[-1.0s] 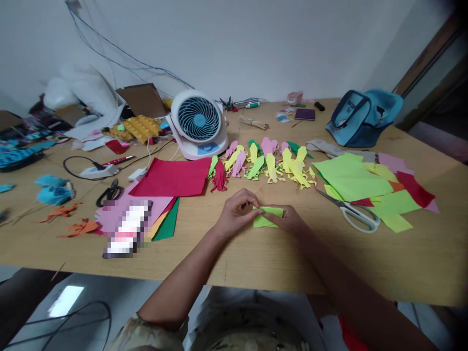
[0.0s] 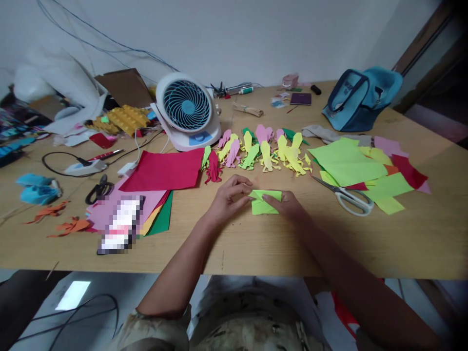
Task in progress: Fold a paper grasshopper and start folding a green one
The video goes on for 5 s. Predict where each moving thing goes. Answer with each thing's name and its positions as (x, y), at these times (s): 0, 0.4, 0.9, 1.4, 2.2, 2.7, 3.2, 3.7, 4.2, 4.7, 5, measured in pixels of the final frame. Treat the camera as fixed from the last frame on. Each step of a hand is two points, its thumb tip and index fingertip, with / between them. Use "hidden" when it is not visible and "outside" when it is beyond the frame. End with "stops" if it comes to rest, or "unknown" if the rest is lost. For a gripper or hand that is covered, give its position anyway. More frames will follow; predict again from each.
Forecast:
left hand: (253, 197)/(254, 196) (258, 197)/(256, 197) (259, 196)/(258, 195) (259, 194)/(252, 195) (259, 196)/(254, 194) (256, 195)/(255, 196) (256, 194)/(254, 195) (256, 194)/(253, 195) (263, 196)/(257, 192) stops

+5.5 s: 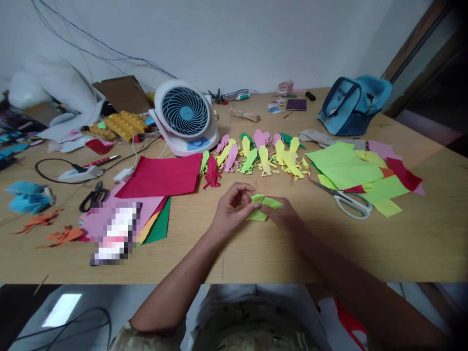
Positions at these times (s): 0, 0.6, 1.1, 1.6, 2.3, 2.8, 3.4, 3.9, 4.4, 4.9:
left hand: (261, 204)/(255, 194) (255, 201)/(249, 203) (252, 198)/(243, 203) (264, 205)/(253, 203) (258, 200)/(255, 205) (263, 203)/(256, 203) (261, 199)/(257, 206) (252, 191)/(253, 201) (251, 189)/(246, 204) (257, 198)/(250, 202)
right hand: (255, 207)/(250, 202) (255, 209)/(254, 210) (254, 209)/(255, 213) (256, 206)/(251, 205) (257, 205)/(252, 205) (255, 207)/(250, 207) (254, 209)/(250, 210) (256, 204)/(254, 203) (256, 204)/(253, 203) (253, 208)/(252, 207)

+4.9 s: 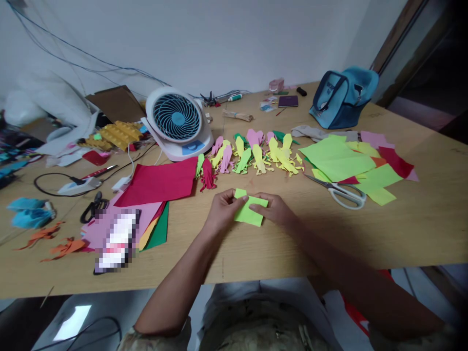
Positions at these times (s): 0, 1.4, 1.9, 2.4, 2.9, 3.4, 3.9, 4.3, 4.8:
small folded lime-green paper: (250, 208) (253, 205) (247, 198) (247, 197) (252, 194) (256, 198) (261, 214) (255, 217) (259, 227)
left hand: (251, 196)/(246, 201) (247, 192)/(246, 203) (246, 193)/(242, 188) (244, 192)/(240, 185) (236, 188)/(245, 189) (251, 197)/(249, 189) (255, 204)/(250, 206) (255, 205)/(252, 205) (255, 219)/(260, 222)
right hand: (249, 207)/(248, 206) (252, 202)/(251, 203) (263, 189)/(260, 188) (256, 201)/(256, 193) (263, 194)/(265, 185) (258, 198)/(258, 193) (252, 210)/(252, 208) (274, 222)/(269, 218) (267, 236)/(264, 234)

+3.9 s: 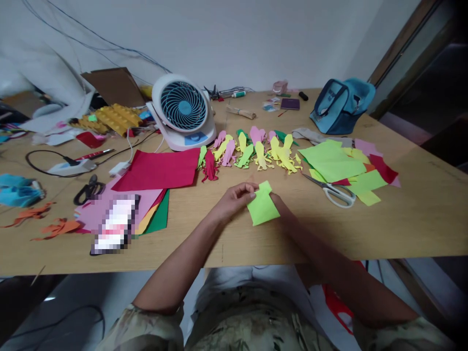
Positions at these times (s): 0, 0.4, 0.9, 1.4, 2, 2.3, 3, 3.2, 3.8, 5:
small folded lime-green paper: (263, 206) (256, 208) (258, 218) (260, 215) (257, 215) (256, 216) (255, 216) (256, 216) stops
left hand: (259, 194)/(253, 197) (257, 197)/(253, 197) (255, 211)/(260, 214) (258, 232)/(255, 227) (256, 228)/(251, 230) (253, 227)/(247, 231) (251, 227)/(246, 229) (250, 227)/(247, 229) (245, 230)/(253, 222) (264, 257)/(262, 225)
right hand: (253, 202)/(253, 200) (273, 214)/(268, 210) (265, 227)/(262, 225) (270, 225)/(270, 228) (268, 221)/(268, 224) (265, 219)/(268, 222) (265, 218)/(267, 217) (266, 215)/(266, 217) (266, 214)/(265, 217) (275, 236)/(263, 223)

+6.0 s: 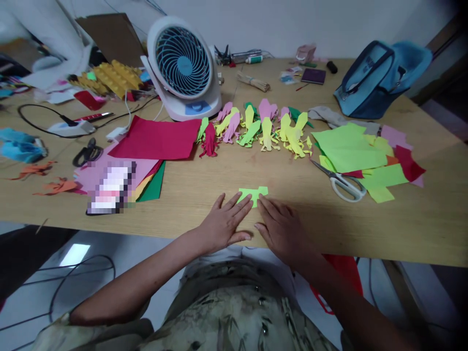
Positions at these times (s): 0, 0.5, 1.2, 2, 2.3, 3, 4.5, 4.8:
small folded lime-green paper: (254, 196) (254, 202) (250, 202) (254, 208) (254, 216) (250, 229) (252, 228) (252, 226)
left hand: (252, 242)/(254, 206) (245, 250)/(256, 212) (249, 214)/(252, 203) (251, 210)/(252, 203) (252, 222)/(251, 214) (246, 250)/(249, 240) (248, 243)/(244, 244) (248, 240)/(242, 242)
right hand: (258, 225)/(256, 205) (262, 233)/(259, 212) (259, 220)/(253, 208) (265, 214)/(257, 205) (266, 229)/(257, 218) (261, 250)/(258, 240) (271, 235)/(273, 241) (273, 235)/(274, 241)

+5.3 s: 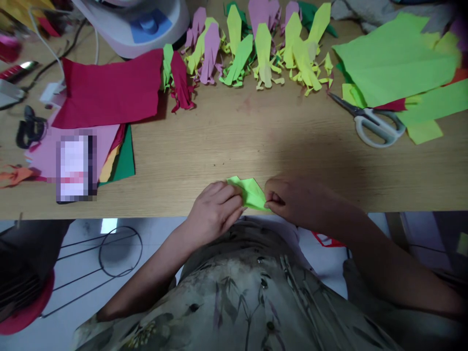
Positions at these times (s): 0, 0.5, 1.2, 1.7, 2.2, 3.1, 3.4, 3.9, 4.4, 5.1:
small folded lime-green paper: (250, 192) (253, 192) (252, 192) (251, 192) (245, 191) (243, 186) (244, 186) (243, 187) (242, 188) (244, 191)
left hand: (245, 208)/(240, 211) (246, 201)/(241, 204) (246, 198)/(242, 198) (245, 198)/(247, 198) (234, 218)/(248, 204) (258, 239)/(259, 196) (255, 234)/(259, 196) (251, 221)/(257, 193) (248, 218)/(260, 194) (245, 218)/(259, 199)
right hand: (274, 201)/(275, 206) (279, 202)/(277, 207) (273, 201)/(272, 205) (272, 204)/(265, 208) (273, 218)/(262, 209) (266, 222)/(260, 206) (265, 222)/(257, 205) (261, 220)/(259, 200) (260, 220)/(258, 199) (266, 223)/(266, 204)

